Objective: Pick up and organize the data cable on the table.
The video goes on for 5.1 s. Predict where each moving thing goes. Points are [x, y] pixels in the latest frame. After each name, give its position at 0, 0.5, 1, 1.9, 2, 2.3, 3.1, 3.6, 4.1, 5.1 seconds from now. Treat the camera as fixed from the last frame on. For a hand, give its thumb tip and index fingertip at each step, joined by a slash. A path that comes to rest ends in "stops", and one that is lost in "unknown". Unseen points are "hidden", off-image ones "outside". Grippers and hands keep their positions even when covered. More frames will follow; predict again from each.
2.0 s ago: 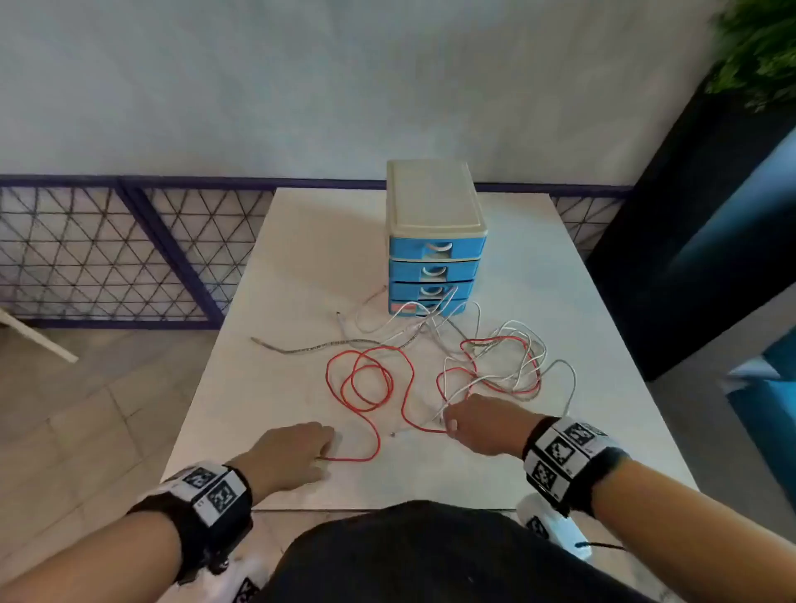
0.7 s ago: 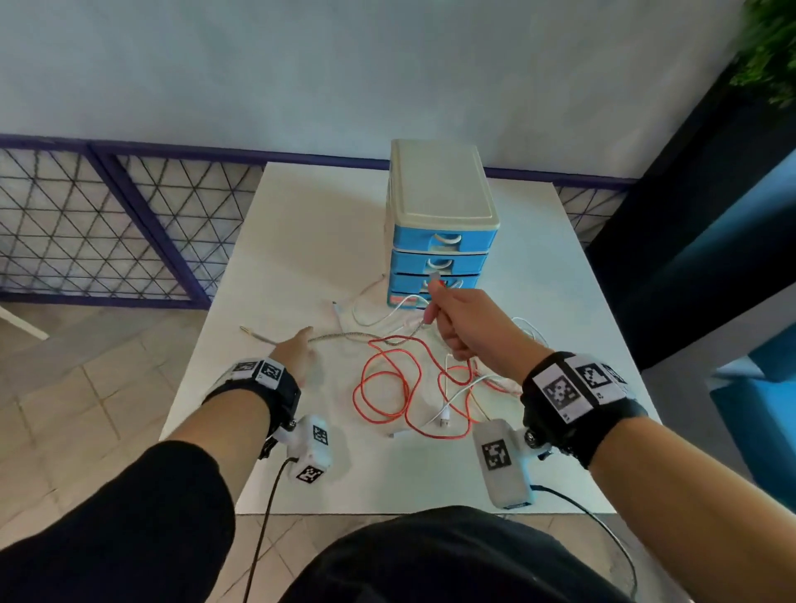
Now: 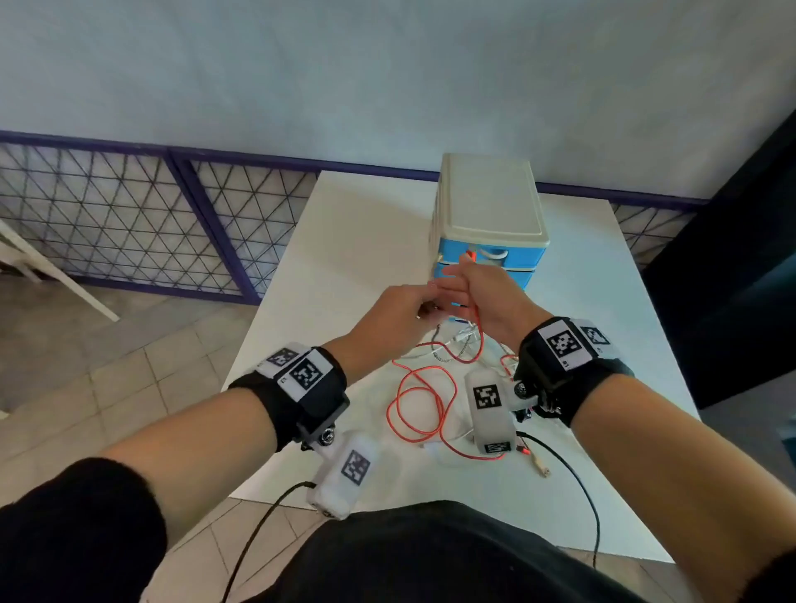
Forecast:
bunch of red, white and grey data cables: [442, 373] [464, 374] [476, 371] [481, 366] [492, 381] [520, 369] [505, 361] [486, 351] [493, 349] [477, 345]
left hand: [446, 312]/[450, 310] [392, 309]/[395, 319] [408, 335]/[409, 338] [510, 308]/[493, 314] [512, 375]/[506, 380] [487, 427]/[488, 431] [496, 308]/[510, 305] [492, 241]/[505, 237] [505, 240]/[509, 233] [518, 183]/[521, 213]
right hand: [460, 255]/[439, 274] [505, 280]/[497, 287] [505, 291]/[492, 302] [501, 245]/[488, 262] [512, 244]/[502, 262] [539, 261]/[525, 277] [544, 258]/[536, 274] [520, 242]/[504, 251] [517, 260]/[499, 268] [471, 280]/[466, 300]

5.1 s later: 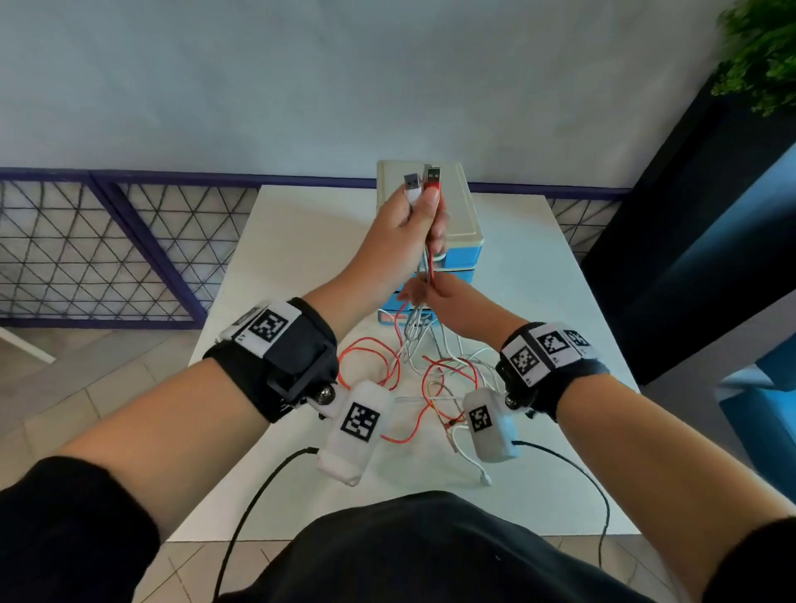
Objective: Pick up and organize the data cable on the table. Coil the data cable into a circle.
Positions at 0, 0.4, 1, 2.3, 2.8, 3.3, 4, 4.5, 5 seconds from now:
bunch of red, white and grey data cables: [417, 348] [411, 352] [424, 353] [417, 355] [403, 362] [404, 359] [410, 361] [405, 382] [398, 378]
left hand: [434, 186]/[439, 215] [437, 216]/[440, 240] [447, 222]/[451, 244] [403, 217]/[426, 227] [410, 217]/[432, 231] [408, 215]/[416, 202] [450, 258]/[447, 287] [445, 290]/[432, 313] [400, 314]/[393, 327]
right hand: [408, 284]/[405, 305] [427, 358]/[437, 321] [468, 418]/[464, 418] [466, 245]/[450, 251] [413, 251]/[399, 255] [401, 249]/[390, 268] [429, 177]/[422, 197] [454, 184]/[443, 201] [471, 171]/[461, 190]

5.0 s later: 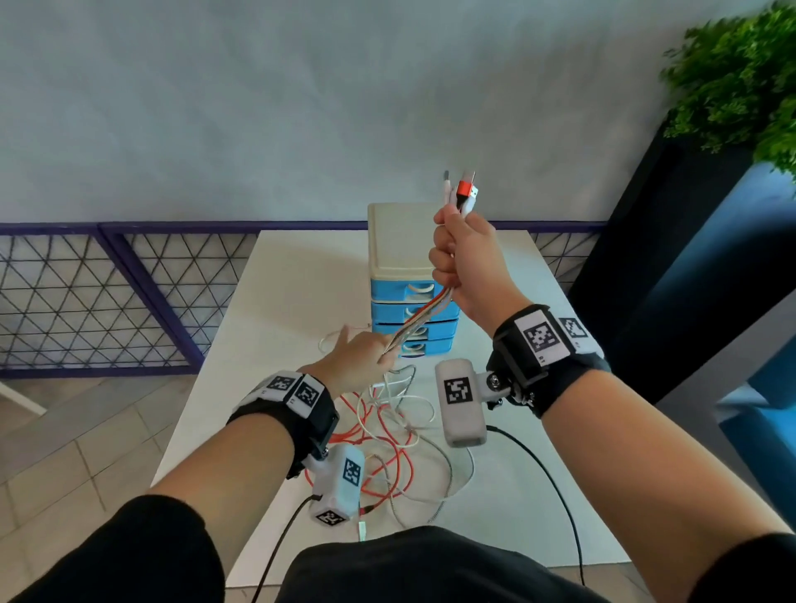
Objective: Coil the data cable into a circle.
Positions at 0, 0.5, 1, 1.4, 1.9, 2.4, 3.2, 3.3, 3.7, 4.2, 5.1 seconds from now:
bunch of red, white and grey data cables: [392, 404] [386, 394] [400, 389] [379, 381] [370, 357] [375, 362] [379, 373] [377, 383] [379, 394] [367, 389] [379, 362]
left hand: [392, 343]/[386, 356] [403, 362]/[392, 325] [452, 304]/[447, 331] [408, 298]/[409, 325] [416, 306]/[419, 317] [416, 313]/[389, 268] [406, 311]/[395, 330] [406, 310]/[397, 330] [396, 319]/[392, 346] [377, 291]/[386, 332] [394, 295]/[397, 317]
right hand: [448, 209]/[440, 225] [457, 202]/[453, 218] [457, 208]/[451, 226] [457, 218]/[455, 235] [416, 251]/[408, 273] [396, 282]/[396, 307] [405, 297]/[408, 325] [405, 302]/[404, 324] [406, 305]/[407, 327] [403, 299]/[402, 320] [400, 274]/[399, 298]

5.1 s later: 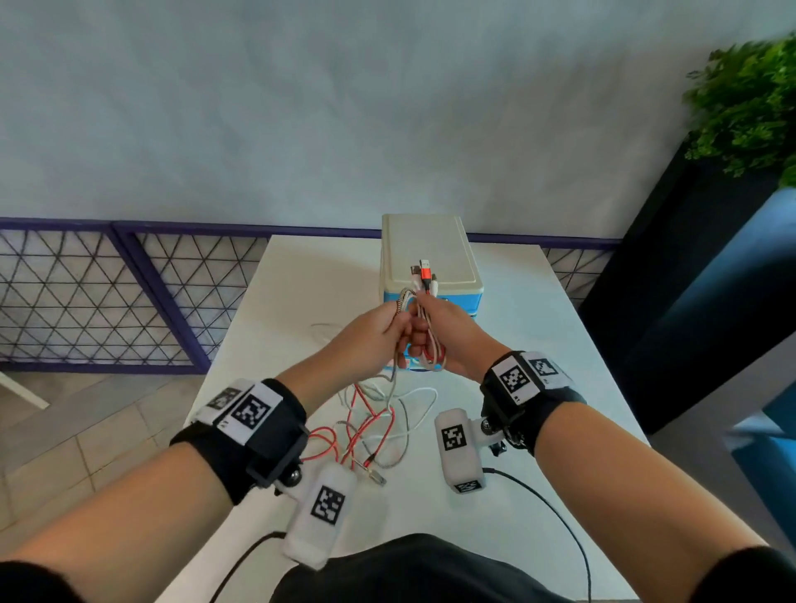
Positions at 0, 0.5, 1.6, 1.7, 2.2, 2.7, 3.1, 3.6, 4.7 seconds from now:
bunch of red, white and grey data cables: [392, 379] [384, 396] [385, 376] [388, 376] [392, 399] [405, 385] [401, 371] [386, 366] [406, 367]
left hand: [410, 312]/[413, 334] [427, 335]/[424, 331] [419, 340]/[416, 354] [421, 338]/[425, 356] [429, 349]/[421, 386] [420, 377]/[413, 398] [406, 395]/[407, 382] [379, 376]/[370, 365] [348, 364]/[354, 380]
right hand: [416, 290]/[415, 314] [403, 293]/[398, 323] [401, 288]/[394, 315] [403, 284]/[399, 310] [430, 258]/[424, 281] [461, 240]/[453, 264] [472, 224]/[464, 253] [489, 213]/[479, 243] [506, 212]/[494, 240]

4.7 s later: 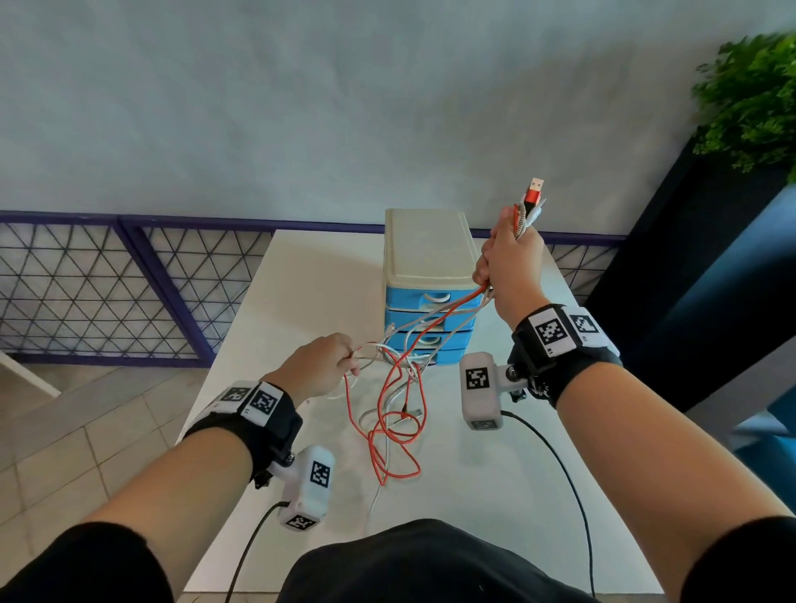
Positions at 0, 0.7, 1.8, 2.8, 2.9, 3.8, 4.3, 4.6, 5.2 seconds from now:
bunch of red, white and grey data cables: [408, 361] [421, 347] [429, 355] [436, 378] [438, 376] [425, 364] [443, 326] [440, 335] [443, 335]
left hand: [350, 357]/[356, 374] [339, 376]/[332, 383] [405, 291]/[415, 311] [437, 333]/[438, 365] [439, 339]/[445, 361] [428, 334]/[430, 367] [425, 307]/[416, 307] [432, 318]/[413, 287] [399, 308]/[396, 313]
right hand: [508, 206]/[496, 235] [535, 195]/[524, 223] [451, 215]/[446, 246] [515, 212]/[502, 237] [517, 210]/[503, 234] [522, 216]/[511, 240] [425, 279]/[413, 307] [416, 312]/[400, 333] [446, 297]/[453, 315]

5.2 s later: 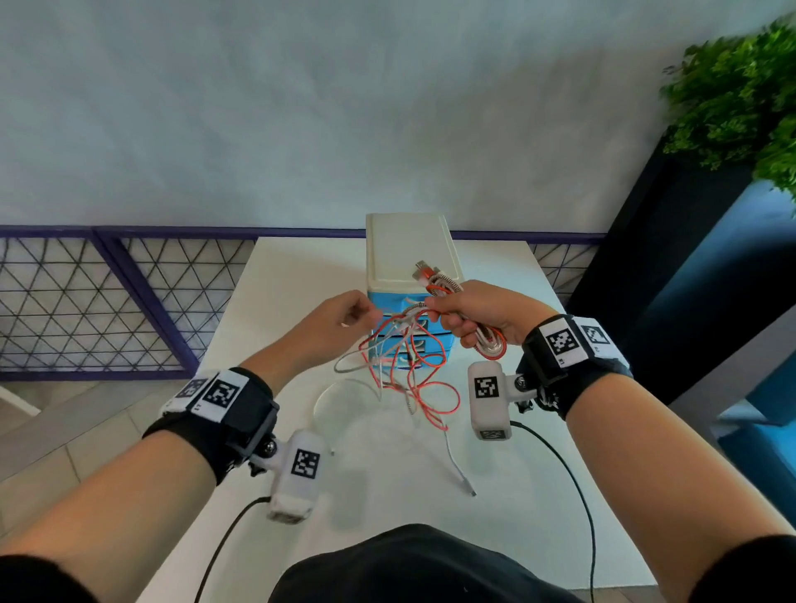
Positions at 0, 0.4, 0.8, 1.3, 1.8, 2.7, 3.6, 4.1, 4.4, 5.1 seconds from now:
bunch of red, white and grey data cables: [423, 338] [421, 335] [418, 336] [408, 340] [399, 343] [432, 326] [412, 337] [419, 333] [423, 332] [412, 322]
left hand: [379, 313]/[376, 318] [395, 338]/[393, 351] [395, 349]/[386, 333] [387, 346]/[381, 332] [364, 333]/[365, 332] [289, 382]/[283, 388] [340, 340]/[335, 345] [384, 328]/[376, 323] [380, 320]/[376, 324] [357, 283]/[362, 291]
right hand: [424, 301]/[431, 318] [427, 289]/[434, 304] [424, 300]/[429, 321] [428, 320]/[451, 335] [427, 322]/[444, 336] [465, 297]/[473, 314] [449, 314]/[458, 327] [442, 301]/[441, 321] [453, 306]/[455, 324] [446, 298]/[458, 312]

